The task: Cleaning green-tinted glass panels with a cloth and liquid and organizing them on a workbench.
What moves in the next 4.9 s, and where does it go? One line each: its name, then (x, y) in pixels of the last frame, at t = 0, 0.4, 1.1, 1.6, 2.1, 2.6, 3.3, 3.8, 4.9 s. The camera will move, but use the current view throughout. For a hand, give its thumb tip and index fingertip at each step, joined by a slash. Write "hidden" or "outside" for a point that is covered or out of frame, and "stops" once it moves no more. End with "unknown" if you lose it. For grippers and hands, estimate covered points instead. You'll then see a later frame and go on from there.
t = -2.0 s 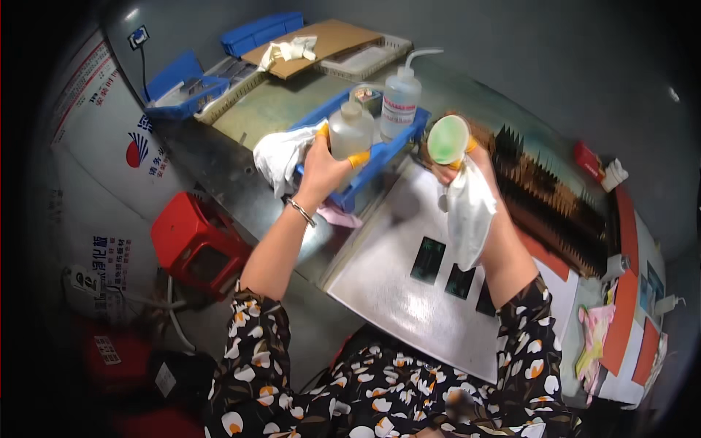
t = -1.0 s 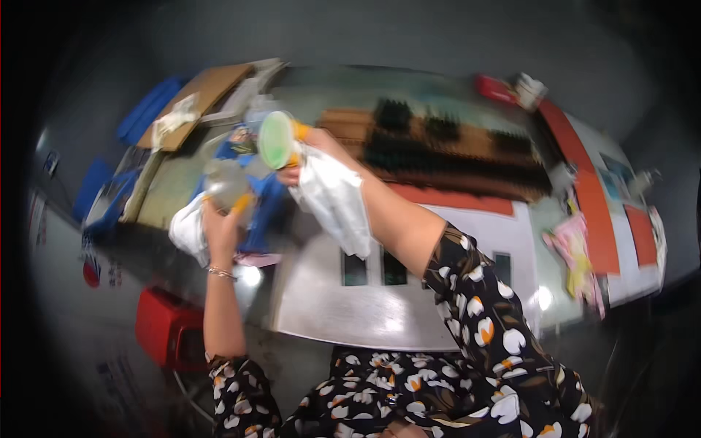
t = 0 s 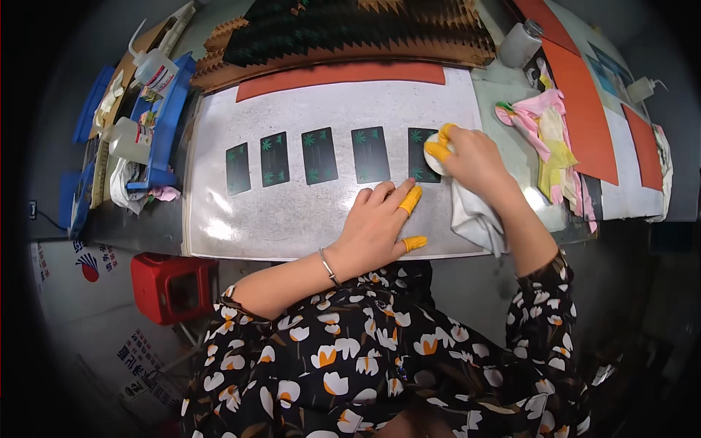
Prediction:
white cloth wrapped on a round green-stained pad: (466, 206) (449, 194) (425, 190) (422, 245) (370, 195) (379, 264) (336, 256) (298, 192) (345, 278)
left hand: (412, 240)/(412, 195) (416, 249)/(411, 203) (379, 248)/(372, 207) (355, 256)/(349, 214) (339, 259)/(327, 221) (298, 252)/(287, 218) (284, 259)/(272, 231) (265, 255)/(254, 233) (235, 221)/(216, 192)
right hand: (437, 148)/(449, 142) (419, 138)/(430, 137) (384, 139)/(395, 134) (387, 201)/(397, 192) (334, 150)/(342, 143) (339, 226)/(350, 213) (304, 217)/(315, 206) (261, 162)/(271, 152) (322, 261)/(331, 252)

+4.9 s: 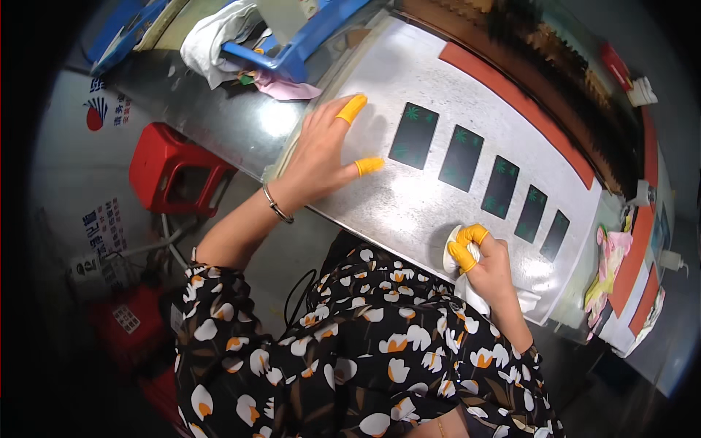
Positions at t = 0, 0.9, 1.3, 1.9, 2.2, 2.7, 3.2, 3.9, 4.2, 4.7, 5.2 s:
white cloth wrapped on a round green-stained pad: (467, 276) (542, 298) (550, 297) (561, 287) (561, 284) (552, 294) (547, 291) (552, 296) (546, 298) stops
dark glass panel with green leaf print: (414, 136) (604, 24) (602, 65) hidden hidden hidden hidden hidden hidden hidden hidden
dark glass panel with green leaf print: (461, 158) (461, 158) (461, 158) (461, 158) (461, 158) (461, 158) (461, 158) (480, 138) (596, 43) (598, 69) hidden
dark glass panel with green leaf print: (499, 186) (499, 186) (499, 186) (499, 186) (499, 186) (499, 186) (499, 186) (499, 186) (499, 186) (499, 186) (508, 168)
dark glass panel with green leaf print: (530, 214) (530, 214) (530, 214) (530, 214) (557, 190) (616, 64) (624, 70) hidden hidden hidden hidden
left hand: (366, 151)/(365, 104) (586, 38)/(599, 1) (589, 66)/(599, 50) (538, 208)/(567, 155) (534, 208)/(572, 156) (601, 65)/(610, 43) (608, 77)/(622, 62) (458, 167)/(485, 97) (576, 64)/(596, 17) (587, 73)/(595, 56) (495, 195)/(535, 137)
right hand: (450, 249)/(459, 243) (581, 266)/(577, 265) (579, 271)/(577, 269) (593, 259)/(588, 257) (594, 255)/(589, 252) (581, 265)/(578, 263) (572, 273)/(569, 270) (588, 266)/(586, 264) (581, 268)/(578, 266) (576, 274)/(575, 271) (586, 272)/(583, 269)

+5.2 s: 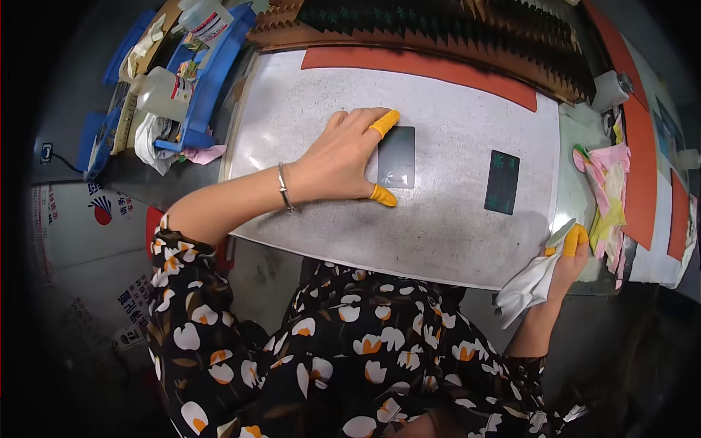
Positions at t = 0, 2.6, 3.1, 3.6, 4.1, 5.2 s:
dark glass panel with green leaf print: (502, 182) outside hidden hidden hidden hidden
left hand: (390, 189)/(402, 114) outside outside outside outside (443, 190)/(462, 129)

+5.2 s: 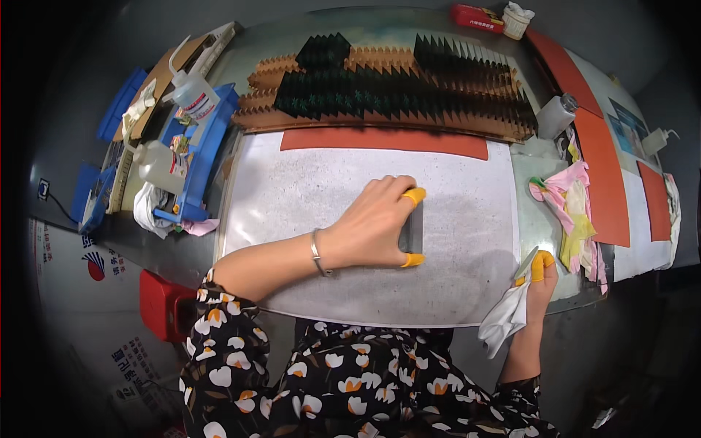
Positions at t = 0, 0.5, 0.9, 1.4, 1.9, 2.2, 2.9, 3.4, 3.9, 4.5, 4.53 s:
white cloth wrapped on a round green-stained pad: (508, 309) (508, 322) (510, 322) (519, 323) (525, 321) (522, 324) (468, 302) (349, 254) (218, 174) (199, 167) (200, 166)
translucent squeeze bottle with beige cap: (161, 166) (161, 166) (161, 166) (161, 166) (161, 166) (161, 166) (161, 166) (161, 166) (182, 180) stops
dark glass panel with green leaf print: (414, 228) (452, 251) stops
dark glass panel with green leaf print: (414, 228) (413, 216) (413, 250) (407, 230) stops
dark glass panel with green leaf print: (414, 228) (414, 215) (374, 214) (375, 249) stops
dark glass panel with green leaf print: (414, 228) (413, 216) (373, 214) (346, 253) (338, 238) (332, 243) (317, 223) stops
dark glass panel with green leaf print: (414, 228) (413, 216) (373, 214) (338, 230) (306, 244) (288, 227) (281, 241) (276, 224) stops
left hand: (412, 252)/(422, 198) (431, 267)/(439, 229) (395, 270)/(405, 222) (337, 271)/(348, 211) (317, 272)/(312, 210) (330, 267)/(325, 219) (289, 263)/(280, 221) (182, 232)/(153, 215) (196, 189)/(180, 178) (197, 186)/(182, 173) (197, 185)/(183, 172)
right hand: (537, 257)/(532, 257) (540, 268)/(536, 266) (543, 269)/(540, 265) (552, 272)/(546, 270) (557, 269)/(551, 267) (554, 273)/(550, 271) (469, 241)/(467, 246) (331, 191)/(324, 200) (187, 132)/(181, 145) (167, 124)/(161, 139) (169, 123)/(162, 137)

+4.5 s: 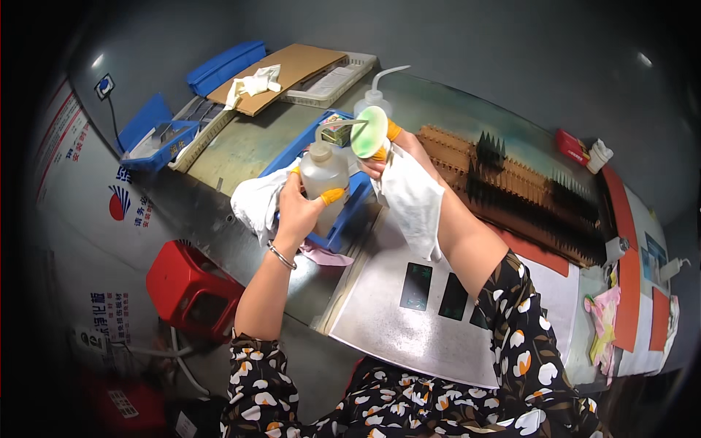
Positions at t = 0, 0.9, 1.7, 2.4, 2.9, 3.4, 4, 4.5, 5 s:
white cloth wrapped on a round green-stained pad: (403, 186) (578, 352) (585, 355) (541, 329) (534, 353) (528, 330) (512, 365) (491, 316) (486, 358)
translucent squeeze bottle with beige cap: (324, 177) (358, 169) stops
left hand: (336, 193)/(317, 169) (427, 255)/(418, 215) (517, 361)/(525, 329) (507, 367)/(519, 339) (497, 370)/(512, 339) (491, 360)/(497, 330) (473, 351)/(478, 318) (460, 348)/(460, 321) (431, 337)/(433, 308)
right hand: (381, 120)/(361, 128) (594, 309)/(595, 313) (601, 319)/(604, 319) (529, 292)/(535, 289) (526, 316)/(532, 315) (520, 295)/(525, 289) (502, 333)/(510, 330) (480, 273)/(488, 273) (465, 324)/(475, 320)

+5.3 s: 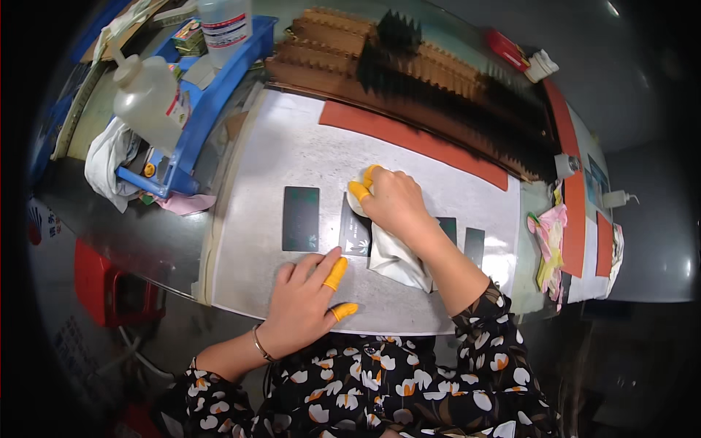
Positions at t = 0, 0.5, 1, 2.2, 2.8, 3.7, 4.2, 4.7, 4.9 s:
white cloth wrapped on a round green-stained pad: (388, 250) (384, 316) (346, 254) (530, 315) (524, 315) (520, 318) stops
dark glass panel with green leaf print: (474, 247) (474, 247) (474, 247) (474, 247) (486, 249) (495, 246) stops
dark glass panel with green leaf print: (447, 231) (447, 231) (447, 231) (447, 231) (447, 231) (463, 242) (463, 232) (468, 240) (468, 240)
left hand: (344, 308)/(333, 278) (324, 311)/(317, 275) (299, 304)/(288, 274) (459, 272)/(479, 204) (482, 269)/(502, 228) (445, 257)/(469, 213) (423, 255)/(448, 196) (388, 255)/(414, 197) (406, 258)/(428, 200)
right hand: (365, 194)/(376, 189) (359, 277)/(370, 268) (303, 200)/(315, 193) (541, 273)/(535, 274) (541, 279)/(535, 278) (541, 285)/(535, 282) stops

